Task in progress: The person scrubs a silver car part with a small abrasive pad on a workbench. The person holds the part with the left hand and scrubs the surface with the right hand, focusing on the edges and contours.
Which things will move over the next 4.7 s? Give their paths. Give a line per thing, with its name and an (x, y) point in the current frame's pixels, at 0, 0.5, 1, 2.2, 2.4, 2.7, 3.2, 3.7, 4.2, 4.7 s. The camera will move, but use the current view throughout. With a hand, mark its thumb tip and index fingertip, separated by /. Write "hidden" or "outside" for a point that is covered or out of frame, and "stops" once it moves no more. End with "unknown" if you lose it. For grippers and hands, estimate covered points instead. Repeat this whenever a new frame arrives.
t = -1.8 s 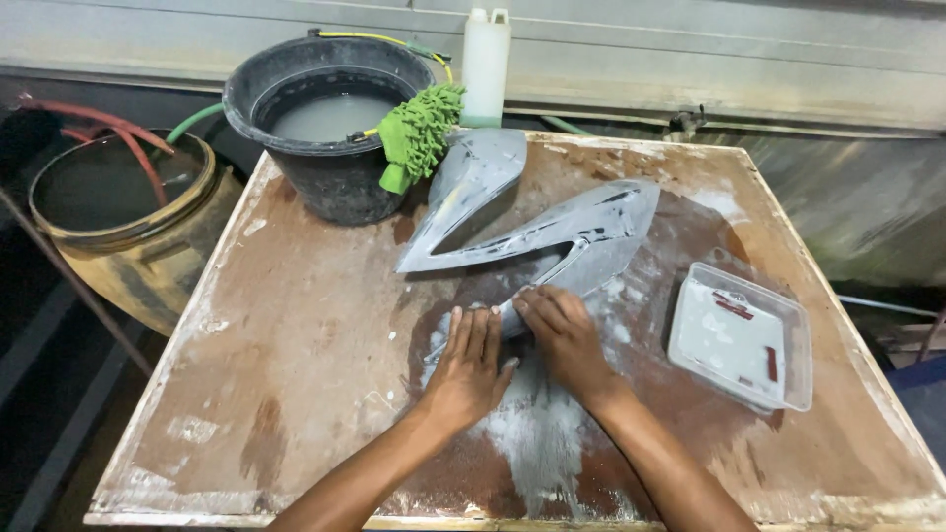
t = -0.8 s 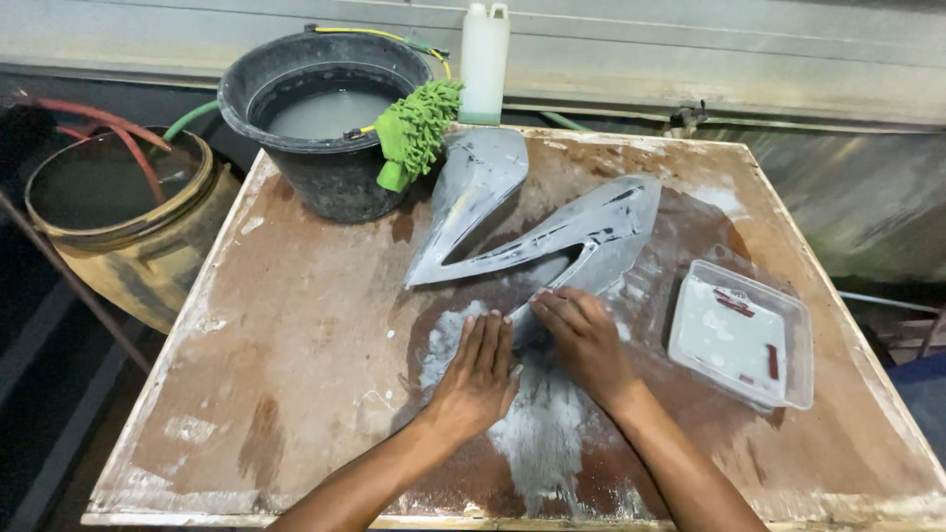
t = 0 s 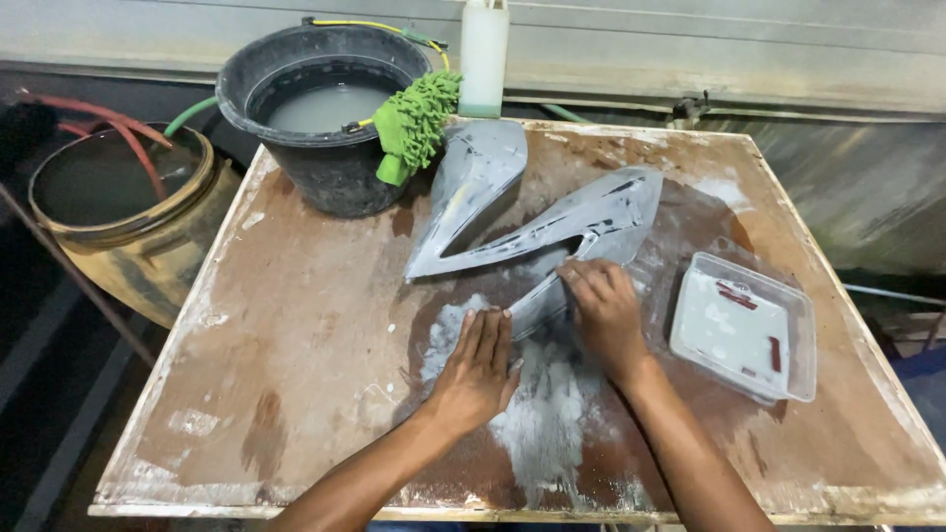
small abrasive pad: (569, 266) hidden hidden hidden hidden hidden hidden (557, 270) (582, 244) (534, 286)
clear plastic tub: (743, 327) (743, 327) (743, 327) (743, 327) (748, 326) (717, 311) (705, 306) stops
right hand: (567, 285)/(559, 267) (537, 315)/(524, 300) (561, 292)/(544, 278) (706, 318)/(698, 310) (698, 309)/(691, 302) (680, 289)/(672, 282) (623, 270)/(608, 249) (572, 281)/(553, 270) (591, 268)/(577, 256) (544, 310)/(527, 293)

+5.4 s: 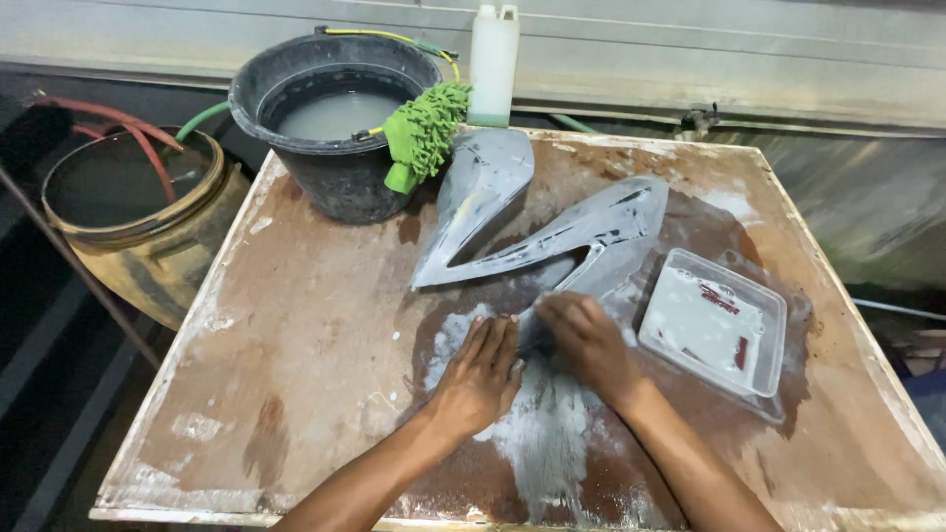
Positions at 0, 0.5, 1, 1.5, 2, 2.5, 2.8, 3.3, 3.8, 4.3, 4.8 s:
small abrasive pad: (545, 292) (549, 288) (527, 308) (534, 299) (527, 303) (515, 322) (506, 323) (535, 298) (532, 301) (507, 321) (535, 301)
left hand: (518, 363)/(514, 327) (515, 361)/(505, 325) (510, 358)/(500, 327) (490, 347)/(497, 330) (496, 347)/(492, 331) (498, 353)/(488, 340) (493, 353)/(488, 336) stops
right hand: (551, 326)/(535, 309) (560, 313)/(539, 293) (536, 337)/(520, 320) (545, 329)/(526, 308) (541, 330)/(521, 312) (533, 345)/(512, 333) (520, 351)/(499, 339) (545, 324)/(529, 308) (544, 332)/(527, 314) (524, 348)/(499, 334) (555, 327)/(534, 309)

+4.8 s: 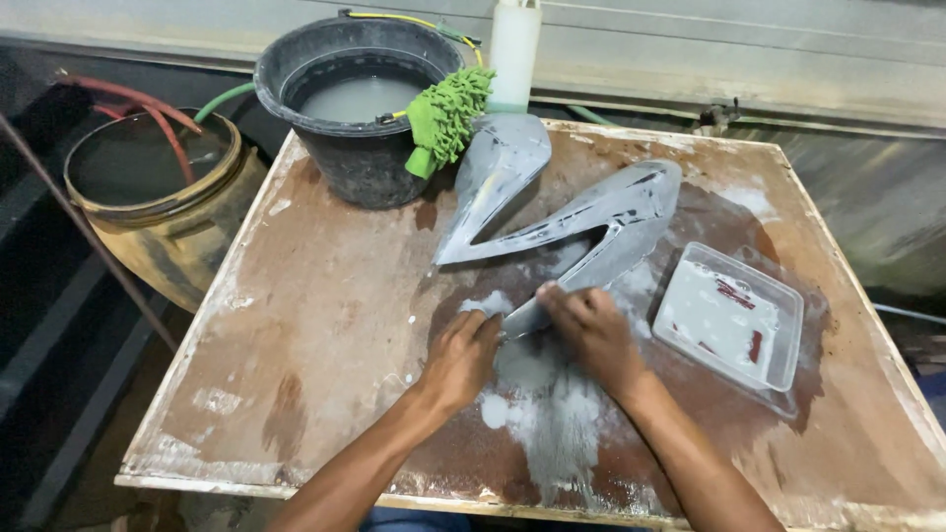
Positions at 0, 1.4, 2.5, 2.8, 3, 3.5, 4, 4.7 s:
small abrasive pad: (547, 290) (527, 301) (538, 294) (553, 282) (518, 308) (539, 292) (563, 277) (529, 300)
right hand: (566, 316)/(546, 297) (538, 326)/(522, 312) (549, 316)/(529, 303) (563, 306)/(546, 289) (531, 337)/(512, 321) (555, 314)/(535, 303) (571, 297)/(553, 281) (541, 326)/(525, 313)

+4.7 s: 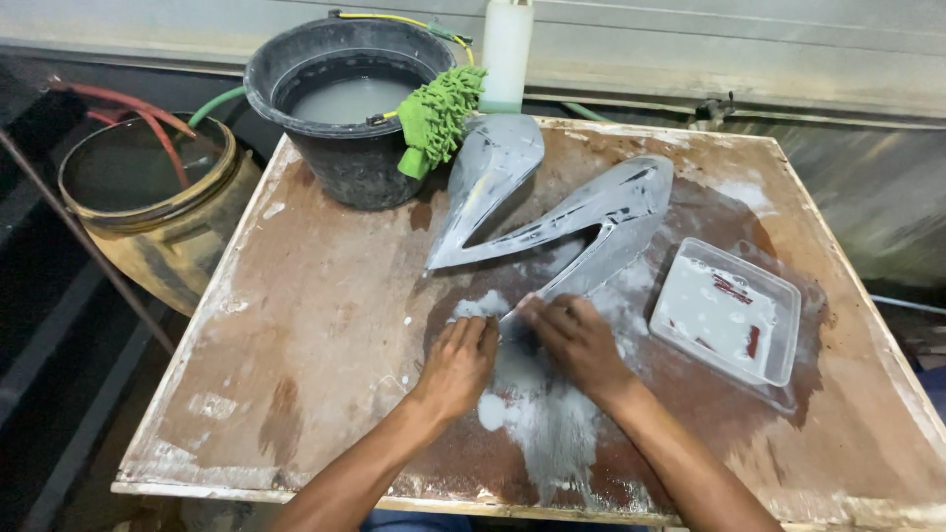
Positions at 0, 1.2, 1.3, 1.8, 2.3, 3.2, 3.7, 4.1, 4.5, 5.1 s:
small abrasive pad: (528, 300) (547, 285) (574, 266) (551, 281) (534, 298) (572, 259) (565, 270) (563, 277) (579, 263) (581, 263)
left hand: (486, 334)/(492, 327) (489, 337)/(492, 328) (489, 338)/(490, 328) (494, 344)/(498, 315) (491, 342)/(489, 326) (489, 337)/(492, 318) (503, 330)/(496, 308) (538, 315)/(530, 220) (543, 316)/(541, 229) (548, 300)/(534, 278)
right hand: (540, 326)/(524, 312) (558, 311)/(541, 295) (581, 287)/(565, 266) (570, 305)/(545, 285) (544, 329)/(520, 309) (581, 302)/(562, 265) (569, 312)/(550, 278) (564, 321)/(548, 289) (590, 308)/(568, 270) (589, 308)/(569, 266)

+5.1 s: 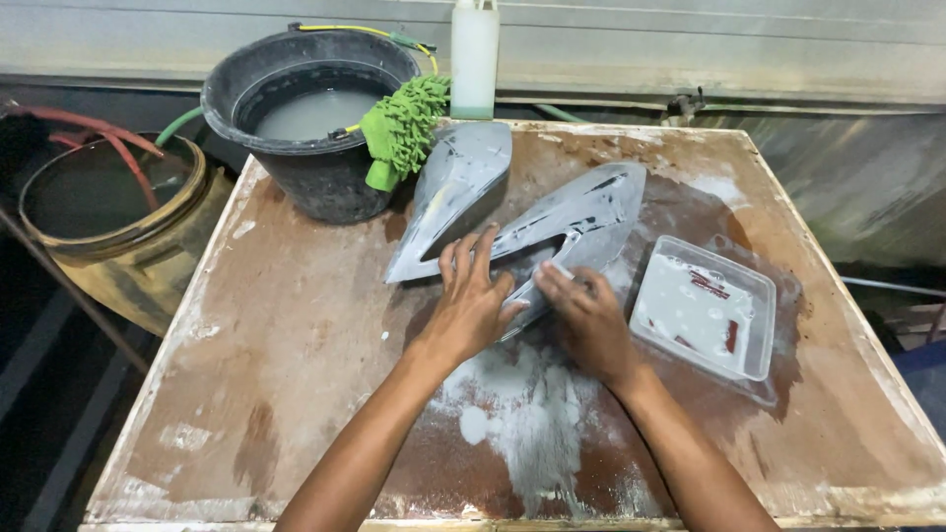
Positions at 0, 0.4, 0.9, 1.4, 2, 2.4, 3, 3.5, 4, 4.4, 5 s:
silver zigzag car part: (532, 223) (531, 232) (525, 236) (522, 238) stops
small abrasive pad: (553, 269) (571, 257) (532, 291) (563, 262) (567, 263) (556, 275) (557, 275) (557, 276) (528, 286) (521, 297) (529, 291)
left hand: (521, 308)/(506, 287) (506, 316)/(490, 298) (499, 324)/(488, 269) (507, 326)/(496, 244) (503, 329)/(488, 239) (498, 307)/(487, 241) (486, 285)/(488, 240) stops
right hand: (564, 313)/(541, 273) (567, 304)/(550, 262) (537, 336)/(511, 303) (562, 307)/(543, 268) (565, 312)/(545, 264) (556, 325)/(530, 285) (553, 322)/(531, 283) (557, 311)/(530, 282) (536, 327)/(513, 295) (531, 329)/(515, 305) (531, 330)/(514, 304)

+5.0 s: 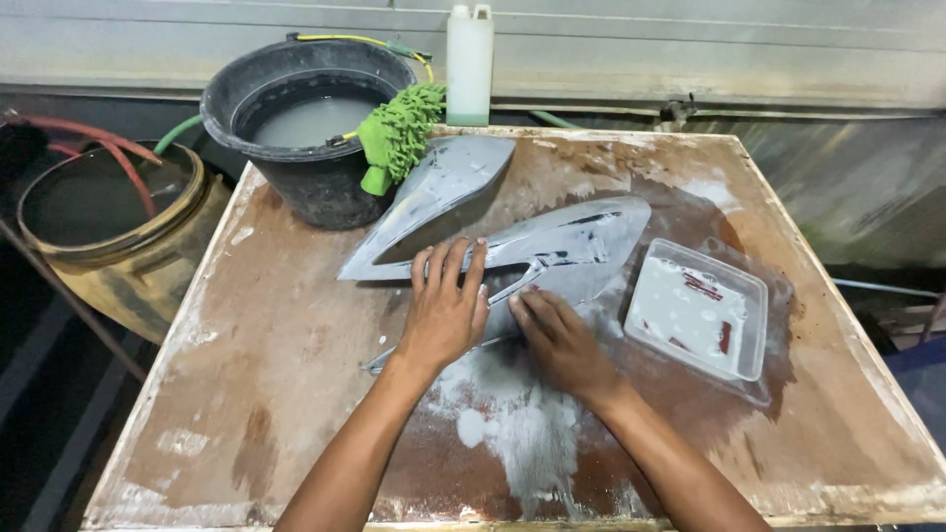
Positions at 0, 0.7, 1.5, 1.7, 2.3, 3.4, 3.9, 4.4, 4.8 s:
small abrasive pad: (526, 291) (553, 259) (566, 259) (556, 272) (533, 285) (549, 275) (523, 295) (541, 275) (551, 270)
right hand: (529, 330)/(512, 304) (554, 295)/(541, 260) (559, 300)/(549, 263) (564, 305)/(547, 271) (538, 318)/(526, 290) (541, 308)/(541, 275) (528, 324)/(513, 303) (542, 303)/(530, 283) (544, 302)/(535, 284)

